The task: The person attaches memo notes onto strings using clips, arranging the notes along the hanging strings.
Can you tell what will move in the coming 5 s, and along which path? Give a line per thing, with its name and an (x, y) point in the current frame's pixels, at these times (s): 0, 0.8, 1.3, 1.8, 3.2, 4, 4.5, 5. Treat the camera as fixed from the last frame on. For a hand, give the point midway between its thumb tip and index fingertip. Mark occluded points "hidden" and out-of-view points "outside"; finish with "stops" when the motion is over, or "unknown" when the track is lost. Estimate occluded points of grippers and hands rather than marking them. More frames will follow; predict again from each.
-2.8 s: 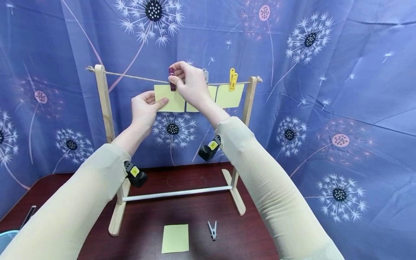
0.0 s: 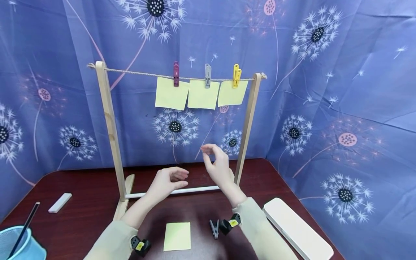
gray clothespin: (215, 230) (215, 230) (215, 230) (215, 230) (208, 219) stops
left hand: (191, 178) (187, 213) (182, 226) (182, 230) (179, 231) stops
right hand: (205, 150) (206, 185) (210, 195) (215, 212) (216, 218) (217, 212) (214, 216) (215, 217)

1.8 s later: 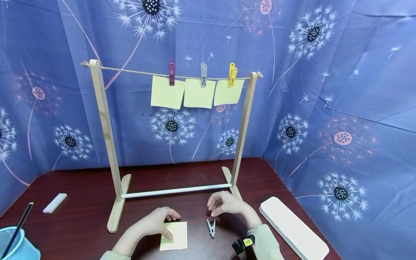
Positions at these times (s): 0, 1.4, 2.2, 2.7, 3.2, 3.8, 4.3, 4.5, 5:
gray clothespin: (211, 228) (204, 218) (205, 217) (205, 217) (205, 216) (204, 215) (204, 210) (204, 206) (208, 199)
right hand: (212, 211) (213, 217) (214, 211) (211, 215) (212, 217) (211, 214) (210, 208) (209, 204) (210, 193)

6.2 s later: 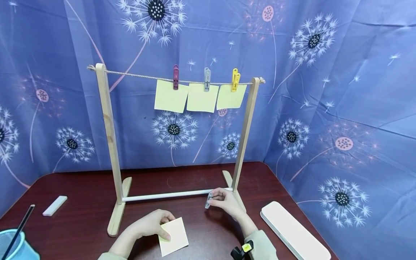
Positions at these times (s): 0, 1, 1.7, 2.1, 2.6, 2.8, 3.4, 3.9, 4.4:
yellow memo note: (173, 237) (166, 214) (153, 193) (145, 182) (135, 160) (134, 151) (125, 110) (127, 95) (134, 97)
gray clothespin: (209, 200) (201, 192) (189, 176) (180, 156) (164, 126) (157, 110) (142, 68) (130, 57) (129, 64)
left hand: (175, 232) (168, 214) (155, 194) (146, 183) (135, 160) (133, 149) (122, 108) (123, 93) (132, 95)
right hand: (211, 199) (203, 190) (191, 174) (182, 155) (165, 123) (157, 107) (142, 63) (130, 49) (128, 55)

